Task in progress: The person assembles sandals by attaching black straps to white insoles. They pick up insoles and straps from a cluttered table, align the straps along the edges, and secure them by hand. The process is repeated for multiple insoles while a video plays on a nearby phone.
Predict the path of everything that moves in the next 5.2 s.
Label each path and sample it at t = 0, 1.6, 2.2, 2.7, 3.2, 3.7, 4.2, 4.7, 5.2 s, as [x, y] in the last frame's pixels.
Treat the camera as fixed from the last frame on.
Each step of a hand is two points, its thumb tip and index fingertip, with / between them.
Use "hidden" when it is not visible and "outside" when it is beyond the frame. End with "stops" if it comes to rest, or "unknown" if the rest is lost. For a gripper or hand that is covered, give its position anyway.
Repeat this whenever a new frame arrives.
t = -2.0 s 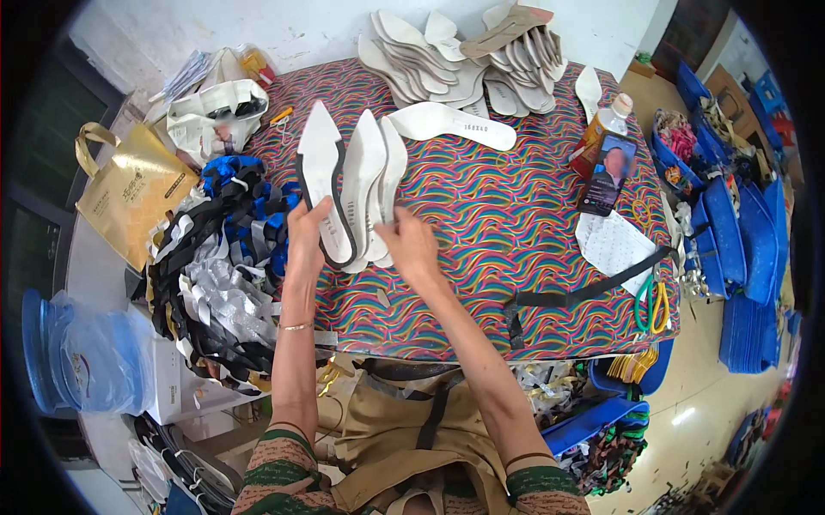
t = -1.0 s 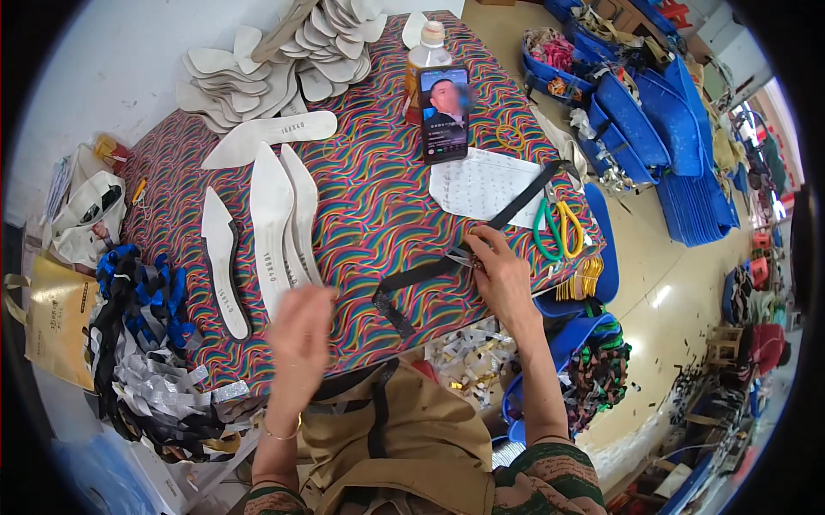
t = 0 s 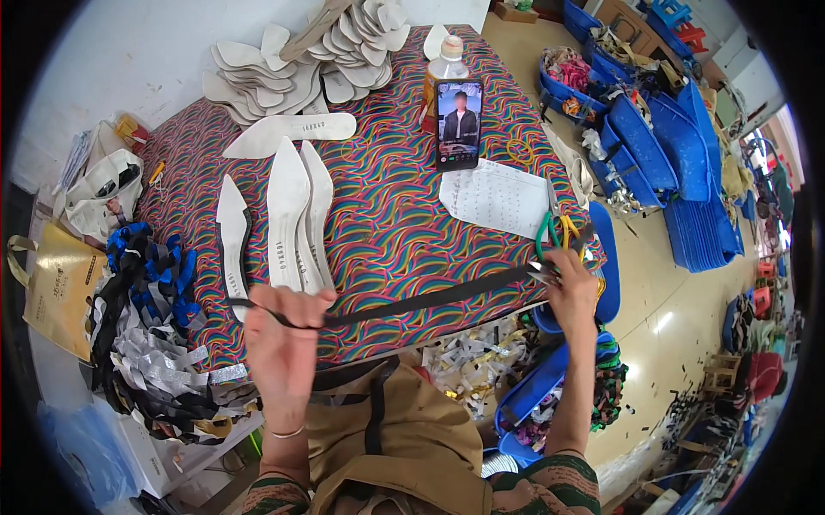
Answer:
white pointed insole: [285, 219] [285, 219] [285, 219] [285, 219] [291, 211] [300, 201] [288, 212] [261, 270] [345, 331]
long black strap: [425, 301] [399, 385] [398, 331] [345, 315] [329, 299] [344, 304] [361, 310] [379, 316] [395, 321]
small thread snips: [543, 273] hidden [431, 336] [392, 283] [322, 294] [314, 303] [312, 303] [360, 312] [432, 322]
left hand: [269, 317]/[276, 308] [371, 337]/[386, 324] [399, 352]/[398, 343] [334, 319]/[343, 319] [311, 236]/[265, 204] [320, 211]/[279, 170] [310, 197]/[273, 166] [280, 266]/[268, 230] [349, 320]/[357, 304]
right hand: [549, 280]/[547, 260] [510, 419]/[506, 408] [394, 327]/[397, 330] [358, 291]/[356, 289] [334, 296]/[320, 276] [328, 305]/[322, 289] [326, 309]/[321, 292] [366, 271]/[357, 277] [401, 307]/[397, 295]

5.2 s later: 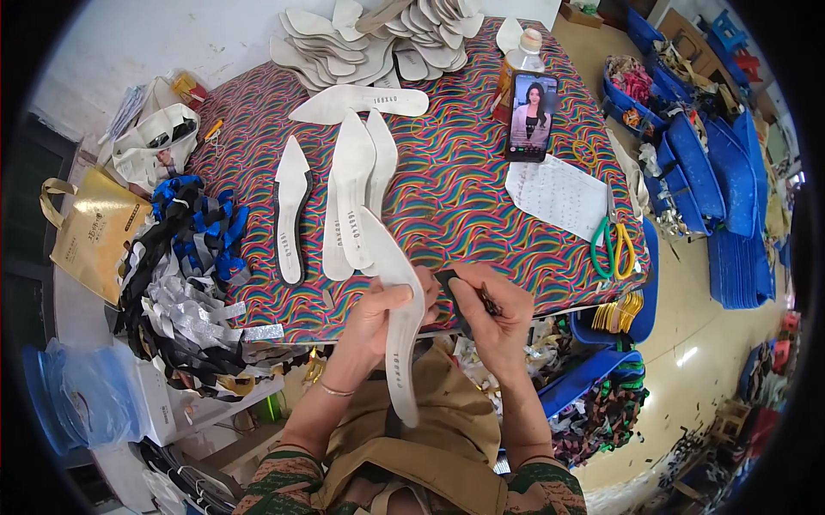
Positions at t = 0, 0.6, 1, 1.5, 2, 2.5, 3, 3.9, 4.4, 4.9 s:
white pointed insole: [401, 303] [405, 316] [411, 328] [412, 305] [422, 300] [418, 283] [420, 274] [411, 272] [346, 257] [342, 275]
long black strap: [454, 299] [453, 310] [457, 320] [443, 299] [450, 296] [442, 276] [459, 266] [429, 280] [497, 348] [520, 337]
small thread snips: [490, 305] [487, 319] [496, 277] hidden hidden hidden [494, 316] [487, 313] [453, 388] [461, 372]
left hand: [408, 292]/[417, 277] [422, 301]/[426, 285] [431, 310]/[436, 290] [422, 285]/[431, 266] [437, 280]/[439, 262] [412, 284]/[428, 275] [421, 286]/[439, 290] [430, 298]/[437, 280] [362, 246]/[380, 238] [389, 298]/[401, 296]
right hand: [462, 286]/[459, 273] [453, 294]/[453, 287] [451, 291]/[458, 294] [438, 320]/[438, 326] [438, 322]/[446, 339] [434, 313]/[434, 302] [452, 315]/[454, 297] [437, 320]/[449, 285] [449, 371]/[442, 352] [430, 355]/[436, 348]

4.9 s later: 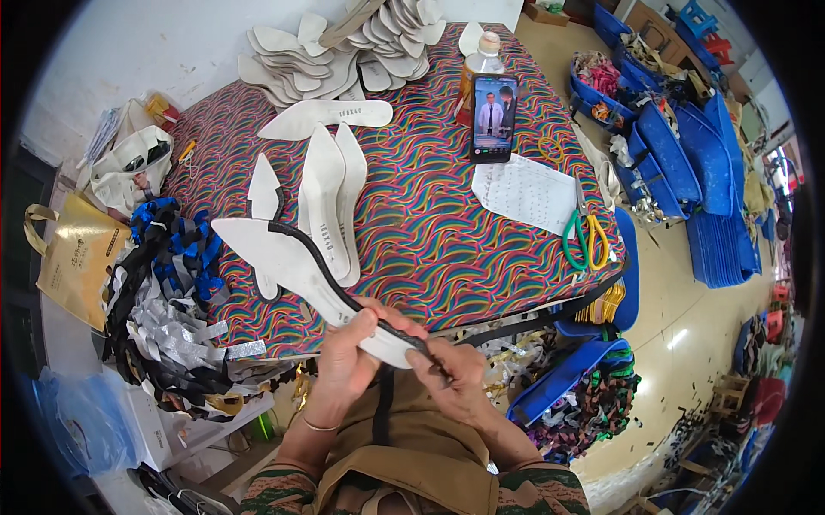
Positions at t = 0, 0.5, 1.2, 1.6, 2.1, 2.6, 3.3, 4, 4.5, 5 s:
white pointed insole: [316, 286] [345, 293] [360, 347] [389, 347] [385, 350] [382, 339] [360, 293] [347, 289] [347, 307] [356, 308]
long black strap: [496, 335] [526, 321] [451, 346] [475, 337] [491, 327] [506, 324] [529, 319] [496, 265] [499, 275] [514, 270]
small thread snips: [441, 373] hidden hidden [539, 306] [461, 332] [450, 348] [434, 337] [419, 326] [394, 307] [402, 290]
left hand: [362, 306]/[374, 302] [397, 374]/[397, 351] [361, 354]/[372, 323] [406, 363]/[402, 353] [399, 310]/[414, 291] [359, 273]/[390, 267] [383, 273]/[398, 276] [334, 248]/[347, 255] [320, 261]/[334, 263] [333, 269]/[345, 269]
right hand: [409, 359]/[414, 352] [437, 342]/[437, 333] [443, 350]/[437, 345] [493, 330]/[500, 315] [415, 344]/[419, 332] [414, 346]/[414, 343] [454, 348]/[438, 316] [427, 325]/[412, 310] [403, 319]/[392, 308] [409, 307]/[401, 301]

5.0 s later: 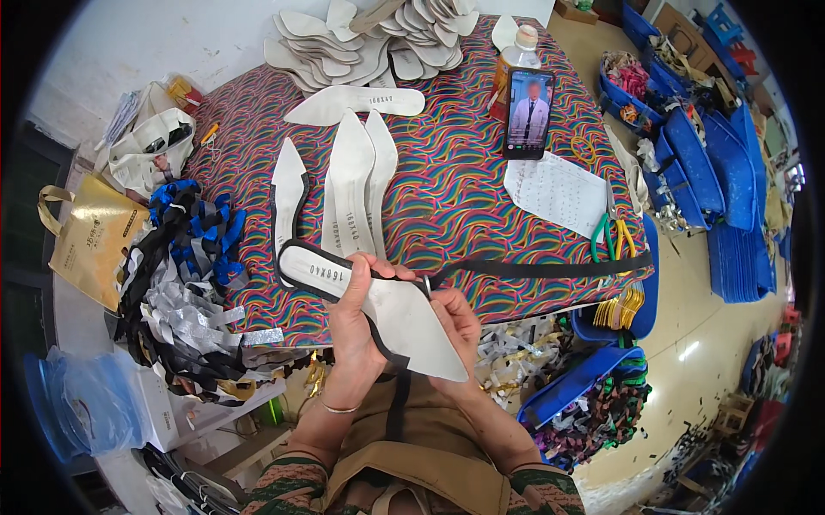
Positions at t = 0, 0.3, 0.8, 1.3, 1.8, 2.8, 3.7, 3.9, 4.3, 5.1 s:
white pointed insole: [380, 303] [377, 307] [372, 303] [402, 301] [429, 339] [440, 334] [413, 341] [398, 334] [279, 206] [288, 206]
long black strap: [541, 270] [534, 270] [534, 270] [534, 270] [534, 270] [534, 270] [534, 270] [534, 270] [520, 270] [515, 281]
small thread snips: [428, 286] [462, 305] hidden hidden hidden [489, 242] [500, 250] [502, 252] [502, 271] [448, 300]
left hand: [358, 261]/[371, 262] [381, 271]/[388, 264] [409, 298]/[424, 290] [440, 311]/[450, 288] [449, 356]/[462, 343] [412, 362]/[461, 380] [412, 300]/[442, 314] [379, 320]/[403, 292] [272, 216]/[270, 203] [408, 289]/[412, 272]
right hand: [435, 304]/[426, 297] [437, 306]/[435, 295] [433, 317]/[451, 328] [442, 324]/[462, 335] [448, 289]/[465, 304] [478, 240]/[460, 258] [458, 274]/[455, 281] [469, 254]/[468, 274] [472, 269]/[467, 267] [435, 293]/[437, 277]

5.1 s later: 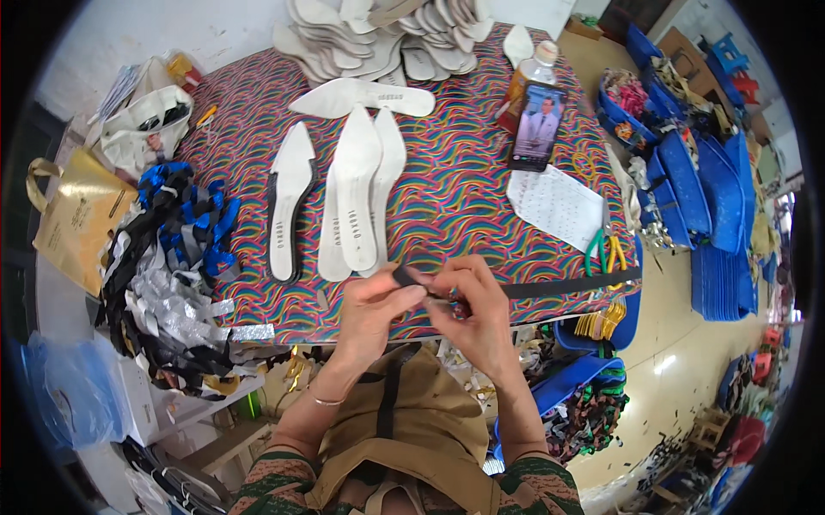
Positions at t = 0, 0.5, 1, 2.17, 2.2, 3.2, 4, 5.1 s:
long black strap: [518, 291] [510, 288] [429, 289] [414, 288] [414, 288] [420, 285] [432, 299] [417, 286]
small thread snips: [454, 306] [449, 298] [481, 203] [425, 160] [426, 159] [428, 148] hidden hidden
left hand: [414, 293]/[418, 276] [384, 288]/[378, 290] [367, 191]/[348, 171] [391, 148]/[356, 127] [391, 149]/[357, 129] [375, 201]/[347, 161] [368, 207]/[339, 161] [369, 202]/[347, 162]
right hand: [440, 298]/[445, 283] [415, 299]/[415, 270] [450, 203]/[448, 203] [417, 161]/[418, 162] [417, 161]/[418, 162] [415, 152]/[415, 154] [389, 233]/[390, 222] [396, 184]/[392, 169]

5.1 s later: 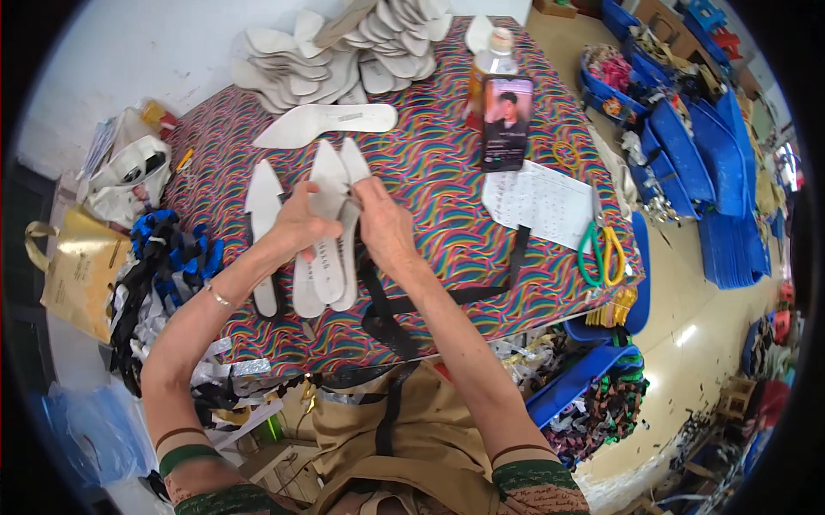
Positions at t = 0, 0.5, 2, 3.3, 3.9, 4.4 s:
long black strap: [393, 312] [370, 322] [461, 232] [455, 230] stops
small thread snips: hidden [449, 246] [536, 266] [509, 274] stops
white pointed insole: [327, 219] [323, 211] [325, 210] [403, 230] [340, 262] [369, 326]
white pointed insole: [353, 212] [356, 211] [356, 211] [433, 222] [384, 252] [400, 327]
white pointed insole: [304, 277] hidden hidden [330, 245] [333, 171] [328, 215]
left hand: [339, 230]/[316, 191] [332, 243]/[311, 206] [336, 240]/[303, 198] [331, 278]/[323, 235] [326, 230]/[331, 215] [355, 279]/[361, 284]
right hand: [365, 206]/[359, 193] [403, 244]/[401, 234] [538, 282]/[545, 259] [449, 291]/[420, 291] [400, 330]/[397, 315] [404, 288]/[407, 307]

